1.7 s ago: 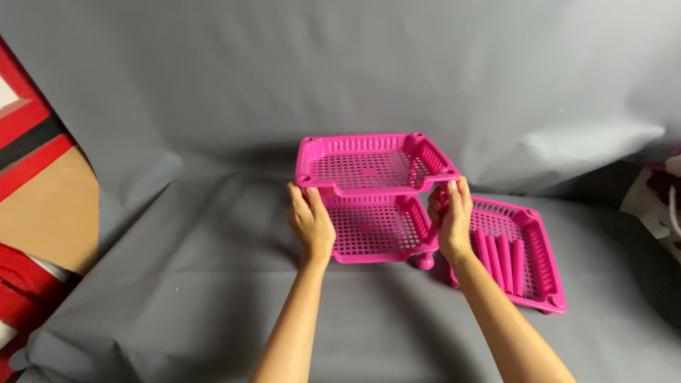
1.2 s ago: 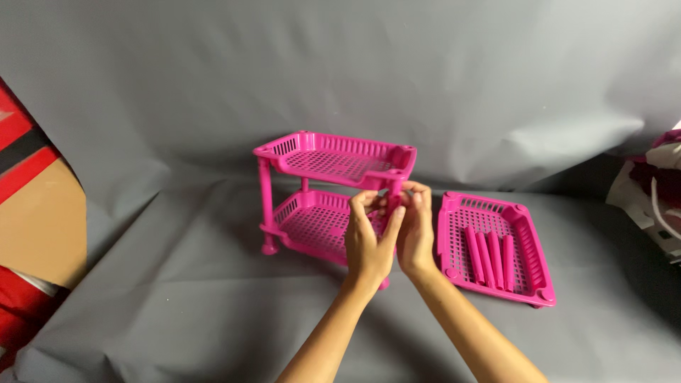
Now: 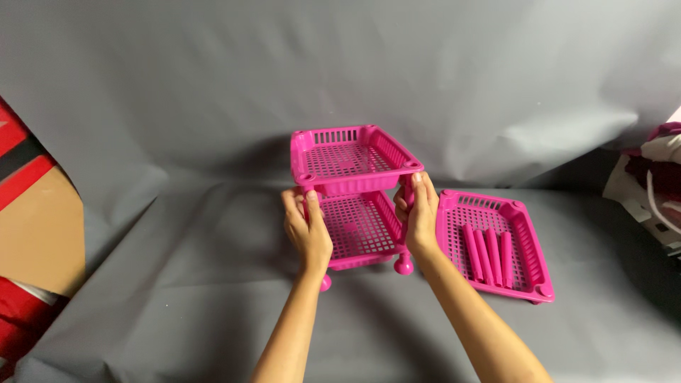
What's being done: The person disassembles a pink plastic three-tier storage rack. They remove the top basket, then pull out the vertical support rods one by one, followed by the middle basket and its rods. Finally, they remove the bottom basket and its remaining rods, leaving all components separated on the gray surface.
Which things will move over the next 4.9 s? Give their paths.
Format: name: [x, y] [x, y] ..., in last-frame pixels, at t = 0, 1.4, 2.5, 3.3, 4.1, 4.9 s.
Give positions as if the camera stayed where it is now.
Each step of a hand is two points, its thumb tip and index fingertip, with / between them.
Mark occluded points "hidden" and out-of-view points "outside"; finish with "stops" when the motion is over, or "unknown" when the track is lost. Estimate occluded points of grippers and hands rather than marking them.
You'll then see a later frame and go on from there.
pink perforated basket tray: [351, 159] [322, 169] [424, 175] [490, 237] [478, 242] [478, 242]
pink basket tray with feet: [354, 227] [336, 231] [339, 233] [339, 233] [349, 240] [348, 233]
pink support rod: [410, 202] [319, 238] [327, 263] [336, 258] [378, 262] [392, 248]
pink support rod: [310, 218] [252, 213] [294, 243] stops
pink support rod: hidden [394, 185] hidden [381, 169] stops
pink plastic foot: [323, 282] [266, 259] [303, 282] stops
left hand: [312, 190]/[311, 189] [326, 218]/[315, 213] [443, 266]/[425, 252] [337, 244]/[343, 223] [363, 247]/[367, 217] [373, 277]/[373, 271]
right hand: [418, 173]/[405, 182] [405, 153]/[391, 158] [491, 162]/[480, 165] [544, 211]/[540, 217] [372, 255]/[367, 253] [378, 221]/[387, 240]

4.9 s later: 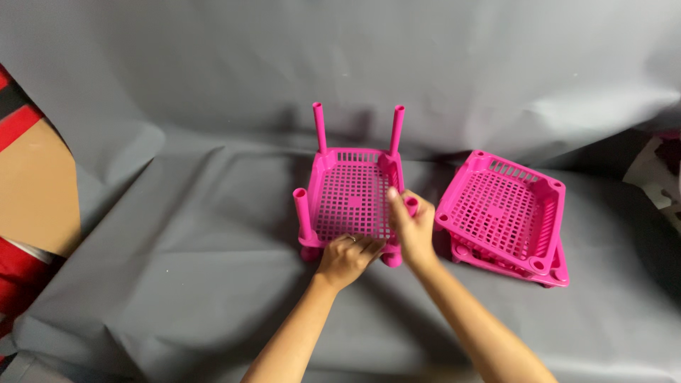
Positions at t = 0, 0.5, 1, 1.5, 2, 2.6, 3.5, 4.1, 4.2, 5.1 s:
pink basket tray with feet: [354, 201] [355, 201] [353, 201] [357, 200] [368, 201] [381, 205] [349, 201] [346, 199] stops
pink support rod: [405, 218] [406, 209] [403, 211] [480, 178] [491, 196] [513, 232] stops
pink support rod: [303, 213] [303, 213] [303, 213] [303, 213] [326, 210] [362, 227] [378, 221] [375, 220] stops
left hand: [380, 247]/[380, 241] [382, 247]/[380, 241] [379, 246]/[380, 241] [380, 252]/[381, 231] [331, 226]/[331, 221] [372, 267]/[358, 246] [376, 260]/[366, 239] [376, 254]/[367, 233] stops
right hand: [390, 189]/[399, 210] [382, 187]/[396, 211] [389, 181]/[403, 201] [491, 151]/[469, 147] [474, 186]/[489, 171] [372, 206]/[362, 207] [370, 199]/[382, 206] [369, 218]/[381, 182] [368, 226]/[379, 181] [372, 230]/[381, 185]

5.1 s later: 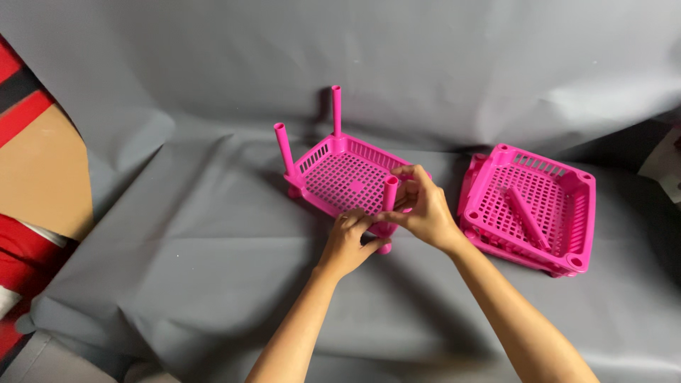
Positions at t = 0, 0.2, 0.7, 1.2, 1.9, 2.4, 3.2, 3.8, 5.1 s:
pink basket tray with feet: [354, 184] [354, 187] [348, 192] [374, 191] [386, 185] [382, 178] [383, 177] [378, 176] [374, 176]
pink support rod: [388, 200] [392, 201] [493, 180] [497, 189] [504, 208] stops
pink support rod: [284, 149] [284, 149] [284, 149] [284, 149] [365, 204] [407, 196] [406, 202] [407, 192] [403, 194]
pink support rod: [337, 111] [337, 111] [337, 111] [337, 111] [318, 146] [318, 163] stops
left hand: [385, 242]/[375, 221] [387, 242]/[377, 221] [411, 234]/[395, 218] [317, 201]/[295, 180] [375, 234]/[359, 224] [403, 237]/[390, 221] [397, 236]/[391, 221] [402, 234]/[389, 221] [395, 233]/[388, 217]
right hand: [382, 218]/[393, 172] [390, 211]/[392, 168] [485, 188]/[497, 157] [490, 191]/[497, 177] [403, 190]/[399, 190] [394, 169]/[409, 195] [389, 172]/[400, 190] [383, 166]/[403, 190] [385, 170]/[399, 182]

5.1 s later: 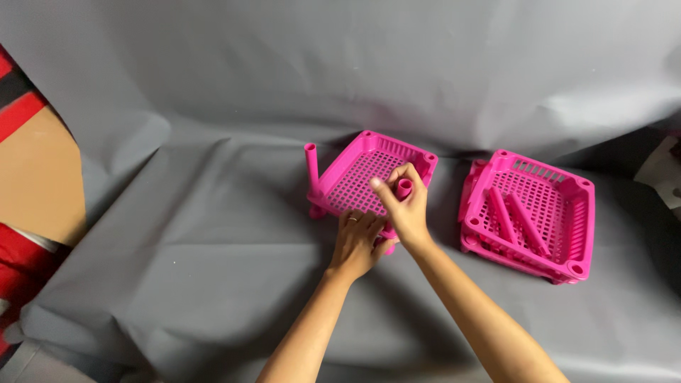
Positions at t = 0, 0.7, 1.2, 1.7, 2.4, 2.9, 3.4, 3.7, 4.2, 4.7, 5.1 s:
pink basket tray with feet: [371, 182] [371, 182] [373, 184] [379, 185] [400, 189] [396, 190] [382, 184] [385, 184] [384, 183] [382, 182] [379, 184]
pink support rod: [401, 202] [398, 196] [403, 200] [457, 177] [482, 186] [519, 217] stops
pink support rod: [313, 169] [313, 169] [313, 169] [313, 169] [362, 194] [391, 209] [393, 202] stops
pink plastic foot: [388, 249] [388, 249] [388, 249] [388, 249] [438, 243] [452, 232] [438, 214] stops
left hand: [393, 240]/[386, 223] [395, 239]/[385, 228] [392, 242]/[386, 229] [350, 213]/[333, 186] [371, 230]/[360, 212] [391, 243]/[386, 219] [393, 240]/[378, 227] [396, 240]/[382, 222] [393, 236]/[380, 214] [392, 235]/[378, 218] [390, 238]/[375, 221]
right hand: [383, 176]/[397, 189] [378, 173]/[389, 190] [381, 179]/[393, 189] [460, 153]/[447, 158] [465, 181]/[481, 162] [373, 191]/[384, 211] [371, 187]/[385, 206] [371, 181]/[392, 201] [368, 176]/[388, 199] [368, 182]/[385, 195] [368, 176]/[383, 196]

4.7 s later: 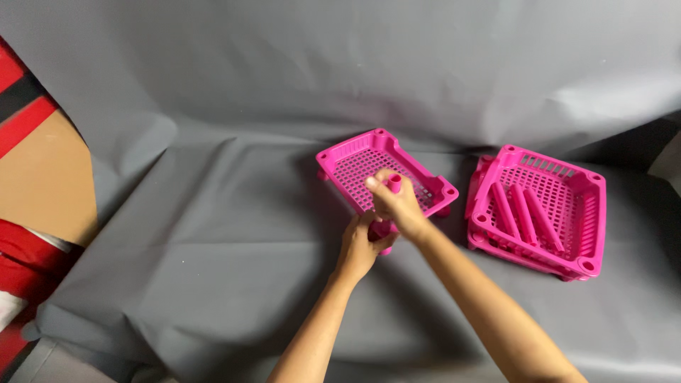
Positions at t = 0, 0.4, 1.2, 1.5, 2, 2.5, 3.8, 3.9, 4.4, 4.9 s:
pink basket tray with feet: [385, 180] [382, 182] [387, 180] [385, 183] [383, 181] [382, 181] [381, 171] [384, 169] [375, 168] [385, 158]
pink support rod: [392, 198] [391, 198] [392, 199] [390, 199] [389, 199] [385, 193] [559, 209] [547, 215] stops
pink plastic foot: [443, 212] [443, 212] [443, 212] [443, 212] [443, 212] [443, 212] [453, 188] [449, 182] [411, 227] [408, 229]
pink plastic foot: hidden hidden hidden hidden hidden hidden hidden hidden [385, 91] [400, 74]
left hand: [396, 233]/[382, 216] [394, 236]/[379, 219] [395, 239]/[382, 226] [387, 226]/[382, 210] [388, 231]/[381, 209] [394, 235]/[378, 220] [400, 216]/[401, 206] [396, 218]/[395, 212] [390, 221]/[394, 213] [383, 213]/[397, 219]
right hand: [370, 180]/[388, 193] [371, 174]/[386, 194] [366, 177]/[386, 193] [363, 198]/[388, 196] [366, 185]/[386, 196] [364, 176]/[381, 199] [476, 177]/[473, 174] [464, 170]/[446, 182] [422, 206]/[413, 219] [414, 217]/[405, 220]

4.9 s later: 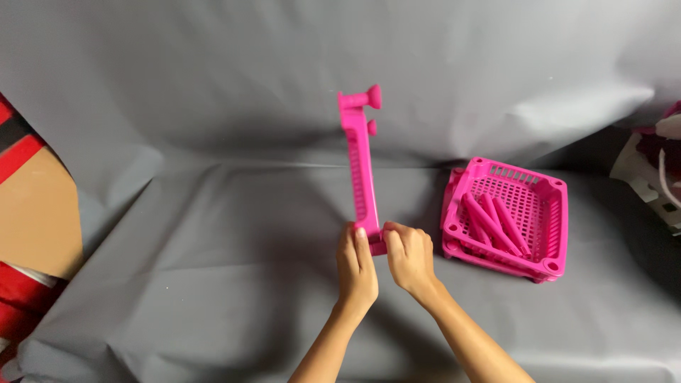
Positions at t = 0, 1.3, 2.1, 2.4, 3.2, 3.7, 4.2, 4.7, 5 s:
pink basket tray with feet: [360, 176] [374, 173] [355, 162] [348, 164] [343, 172] [353, 178] [391, 182] [383, 168] [362, 177]
pink plastic foot: [385, 243] [391, 243] [385, 239] [384, 242] [414, 231] [495, 211] [491, 211] [484, 209] [484, 209]
pink plastic foot: [368, 98] [374, 86] [356, 79] [353, 77] [333, 97] [359, 101] [450, 144] [410, 222] [403, 239]
left hand: [361, 229]/[375, 234] [363, 215]/[374, 224] [359, 220]/[367, 225] [358, 221]/[365, 218] [348, 217]/[355, 220] [359, 233]/[365, 237] [386, 261]/[381, 257] [376, 216]/[386, 216] [386, 233]/[377, 219]
right hand: [391, 231]/[383, 234] [391, 240]/[394, 241] [390, 232]/[386, 239] [389, 229]/[385, 238] [415, 227]/[413, 228] [478, 210]/[496, 208] [471, 128]/[448, 143] [415, 210]/[409, 207] [417, 220]/[405, 234]

